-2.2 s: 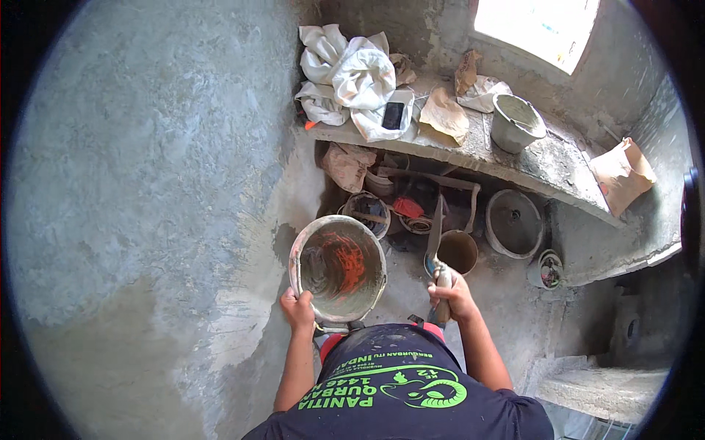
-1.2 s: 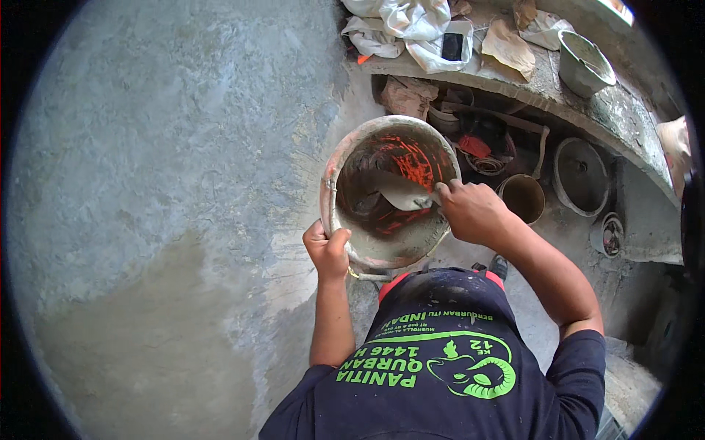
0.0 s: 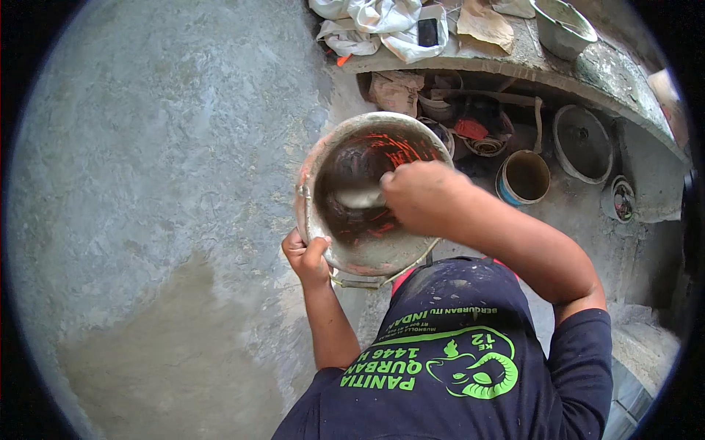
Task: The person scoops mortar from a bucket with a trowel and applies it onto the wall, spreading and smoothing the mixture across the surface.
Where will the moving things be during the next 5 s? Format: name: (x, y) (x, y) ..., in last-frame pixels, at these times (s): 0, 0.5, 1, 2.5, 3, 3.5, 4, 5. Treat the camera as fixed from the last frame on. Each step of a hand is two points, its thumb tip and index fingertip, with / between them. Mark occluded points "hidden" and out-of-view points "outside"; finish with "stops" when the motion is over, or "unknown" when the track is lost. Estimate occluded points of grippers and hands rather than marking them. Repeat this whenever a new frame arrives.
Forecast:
mortar-stained orange bucket: (373, 194) (380, 190) (382, 185) (387, 175) (428, 239) (424, 263) (429, 261) (424, 268)
pointed metal trowel: (362, 198) (385, 195) (394, 160) (413, 180) (399, 231) (351, 223) (357, 215) (362, 244)
left hand: (322, 239)/(321, 234) (327, 237)/(328, 233) (333, 227)/(330, 233) (355, 219)/(353, 223) (418, 264)/(419, 264) (424, 275)/(424, 277) (427, 280)/(426, 283) (426, 282)/(425, 283)
right hand: (406, 207)/(409, 200) (428, 207)/(426, 190) (445, 186)/(444, 174) (463, 195)/(449, 211) (418, 237)/(416, 244) (365, 245)/(365, 234) (368, 234)/(367, 230) (370, 257)/(370, 250)

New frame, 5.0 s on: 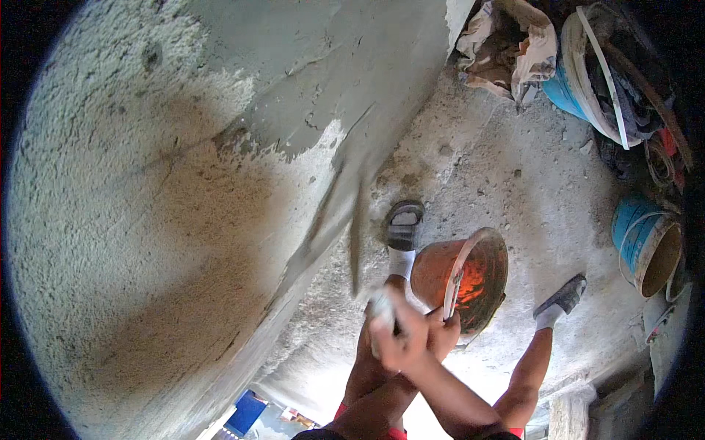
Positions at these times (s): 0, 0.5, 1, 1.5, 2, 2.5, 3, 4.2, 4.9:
mortar-stained orange bucket: (462, 280) (470, 281) (468, 280) (470, 283) (469, 283) (471, 284) (478, 318) hidden hidden
pointed metal trowel: (359, 244) (309, 261) (300, 293) (315, 187) (319, 212) (290, 232) (584, 390) hidden hidden
left hand: (453, 314)/(451, 315) (458, 315)/(455, 317) (460, 312)/(454, 320) (463, 313)/(457, 318) (461, 314)/(455, 319) (459, 313)/(455, 317) (458, 338)/(454, 339) unknown
right hand: (374, 310)/(380, 281) (345, 338)/(348, 303) (338, 352)/(341, 324) (343, 298)/(346, 261) (350, 291)/(354, 261) (332, 313)/(331, 282) (576, 398)/(577, 394) unknown

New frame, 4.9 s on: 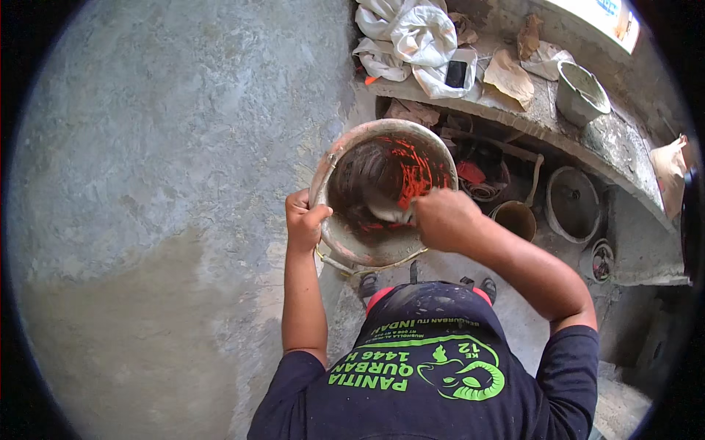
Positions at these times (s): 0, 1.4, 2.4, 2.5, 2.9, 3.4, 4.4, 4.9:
mortar-stained orange bucket: (383, 192) (377, 192) (395, 190) (391, 190) (392, 193) (384, 177) (391, 273) (403, 293)
pointed metal trowel: (386, 210) (376, 215) (424, 188) (419, 185) (408, 216) (403, 187) (361, 260) (332, 271)
left hand: (326, 208)/(323, 212) (316, 211)/(315, 212) (335, 219)/(326, 225) (343, 223)/(328, 232) (356, 225)/(341, 229) (348, 202)/(344, 211) (389, 287)/(391, 286) (397, 310)/(396, 312)
right hand: (426, 226)/(429, 223) (416, 237)/(418, 225) (454, 211)/(458, 205) (450, 206)/(453, 200) (416, 208)/(413, 214) (447, 209)/(433, 221) (375, 274)/(371, 277) (346, 285)/(347, 278)

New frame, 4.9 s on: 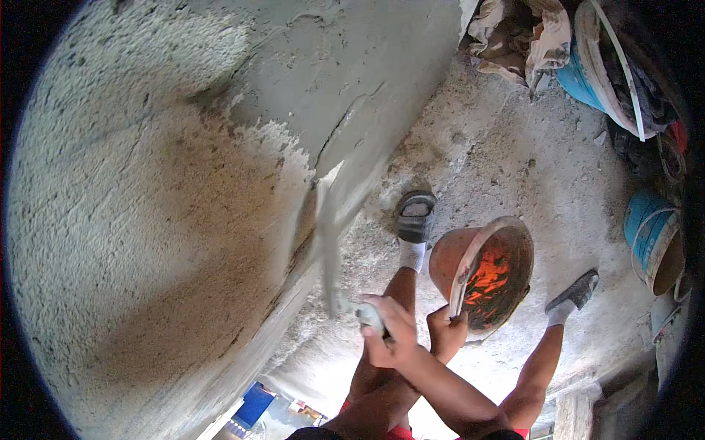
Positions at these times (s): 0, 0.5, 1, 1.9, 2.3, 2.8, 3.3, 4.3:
mortar-stained orange bucket: (483, 274) (467, 276) (472, 281) (467, 282) (472, 281) stops
pointed metal trowel: (328, 258) (310, 222) (313, 227) (336, 246) (292, 300) (247, 285) (320, 214) (243, 280)
right hand: (365, 321)/(369, 293) (352, 294)/(350, 266) (330, 300)/(333, 275) (344, 323)/(347, 296) (320, 363)/(320, 336) (305, 339)/(296, 313) (328, 293)/(328, 267) (304, 339)/(296, 310)

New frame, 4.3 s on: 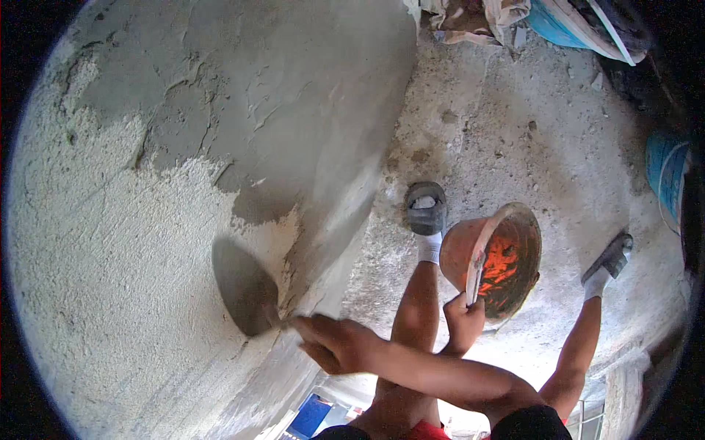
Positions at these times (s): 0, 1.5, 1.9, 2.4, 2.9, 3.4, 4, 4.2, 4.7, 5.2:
mortar-stained orange bucket: (492, 261) hidden hidden hidden hidden hidden hidden hidden (500, 339) (480, 285)
pointed metal trowel: (249, 291) hidden hidden hidden hidden hidden hidden hidden (438, 413) (382, 172)

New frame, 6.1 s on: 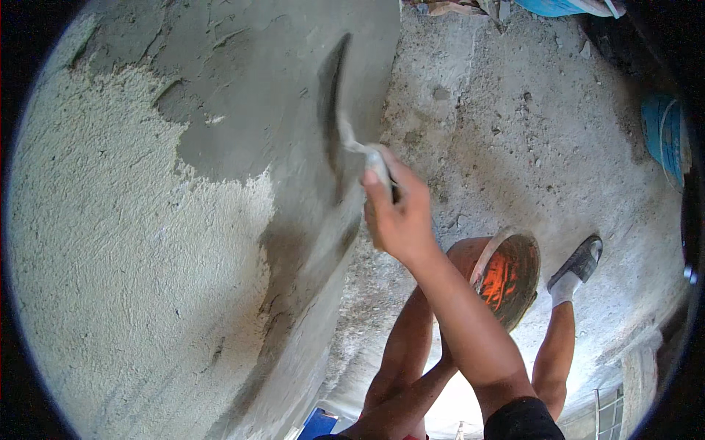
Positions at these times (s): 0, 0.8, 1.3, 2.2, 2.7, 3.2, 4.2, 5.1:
mortar-stained orange bucket: (498, 277) (486, 285) (480, 283) (495, 279) (514, 424) hidden hidden hidden
pointed metal trowel: (346, 108) (331, 216) (340, 183) (555, 312) (545, 431) hidden hidden hidden
left hand: (473, 318)/(467, 326) (477, 315)/(469, 314) (467, 317)/(462, 317) (475, 319)/(475, 316) outside unknown
right hand: (360, 197)/(365, 169) (354, 281)/(357, 257) (360, 240)/(362, 215) (568, 352)/(565, 343) outside/(582, 431) unknown

